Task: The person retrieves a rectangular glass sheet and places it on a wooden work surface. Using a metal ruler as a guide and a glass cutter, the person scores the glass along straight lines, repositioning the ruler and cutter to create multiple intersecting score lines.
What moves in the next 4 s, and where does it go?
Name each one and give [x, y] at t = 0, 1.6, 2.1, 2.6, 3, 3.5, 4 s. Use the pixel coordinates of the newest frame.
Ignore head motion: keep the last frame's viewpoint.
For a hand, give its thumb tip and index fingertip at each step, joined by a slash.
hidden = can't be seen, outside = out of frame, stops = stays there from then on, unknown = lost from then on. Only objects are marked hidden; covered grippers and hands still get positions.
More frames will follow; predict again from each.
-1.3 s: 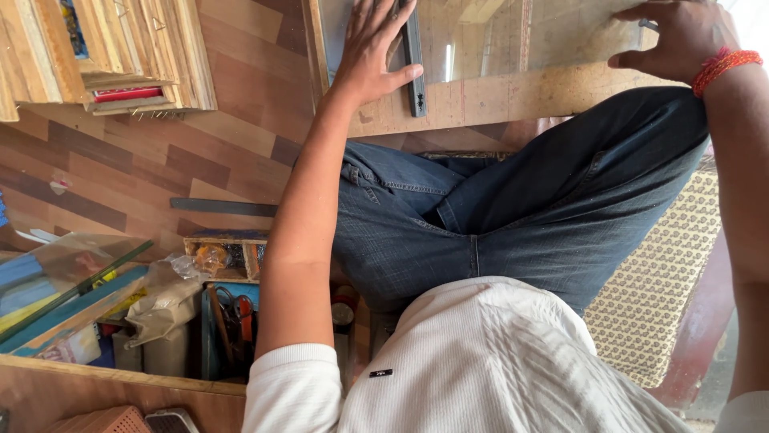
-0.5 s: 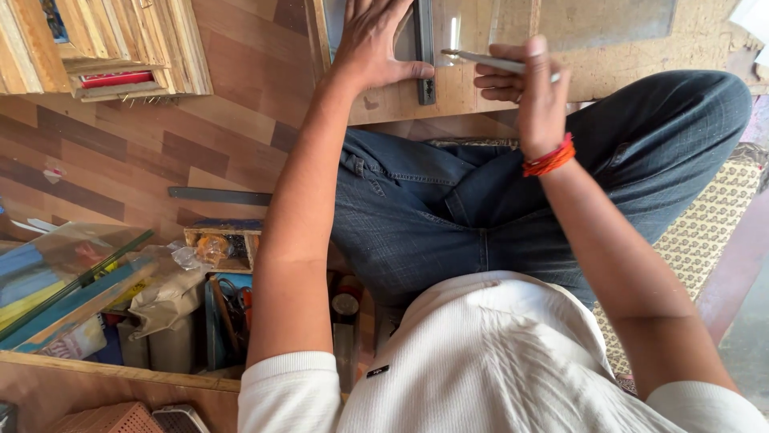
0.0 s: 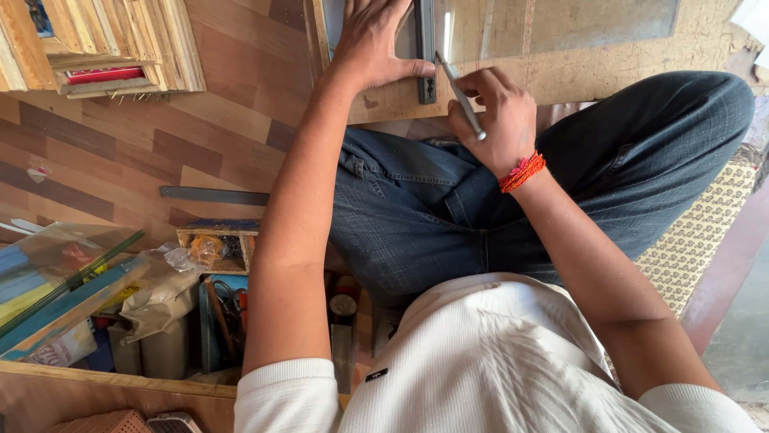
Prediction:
long dark metal ruler: [424, 36] [415, 6] [416, 19] [487, 46] [493, 66] stops
silver pen-style glass cutter: [460, 96] hidden [448, 91] [540, 116] [519, 148] [499, 125] [498, 122]
clear rectangular glass sheet: [408, 26] [408, 26] [408, 26] [410, 29] [412, 69] stops
left hand: [432, 81]/outside [432, 80]/outside [435, 81]/outside [447, 94]/outside [426, 125]/[444, 79] [436, 122]/[446, 85] [435, 123]/[445, 85]

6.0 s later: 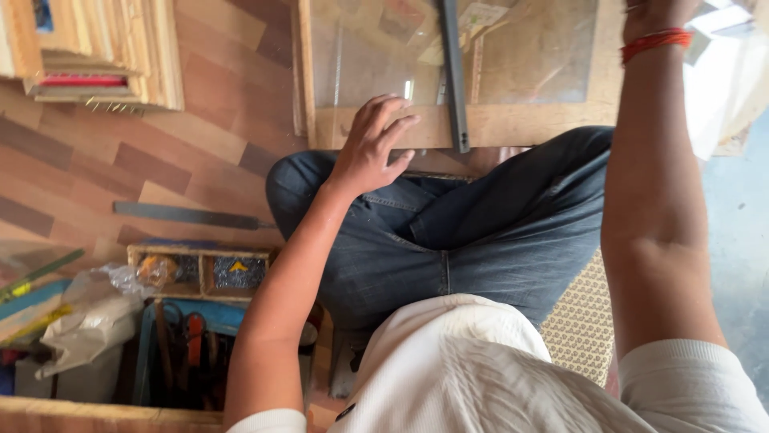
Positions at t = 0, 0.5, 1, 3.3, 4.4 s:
silver pen-style glass cutter: hidden [457, 86] outside hidden [458, 134]
clear rectangular glass sheet: [387, 78] [396, 65] [380, 37] [369, 63] [369, 59]
left hand: [411, 152]/[416, 119] [428, 147]/[426, 111] [392, 118]/[388, 80] [382, 101]/[375, 85] [399, 65]/[396, 25]

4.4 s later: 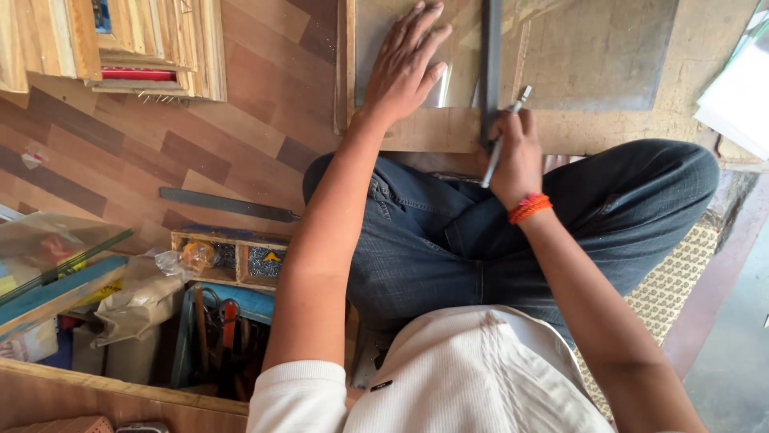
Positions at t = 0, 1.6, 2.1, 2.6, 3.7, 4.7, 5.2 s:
long dark metal ruler: [490, 60] [447, 68] [446, 62] [446, 65] [495, 124] [529, 78] [529, 78]
silver pen-style glass cutter: [505, 137] [476, 31] hidden hidden [468, 221] [473, 194] [493, 128]
clear rectangular glass sheet: [415, 54] [412, 54] [412, 54] [412, 54] [419, 100] [419, 104] [425, 75]
left hand: [446, 61]/[446, 19] [440, 134]/[447, 23] [440, 133]/[447, 23] [440, 132]/[448, 22] [435, 165]/[452, 104] [438, 152]/[452, 110] [453, 142]/[458, 131]
right hand: [484, 156]/[502, 136] [465, 28]/[474, 20] unknown

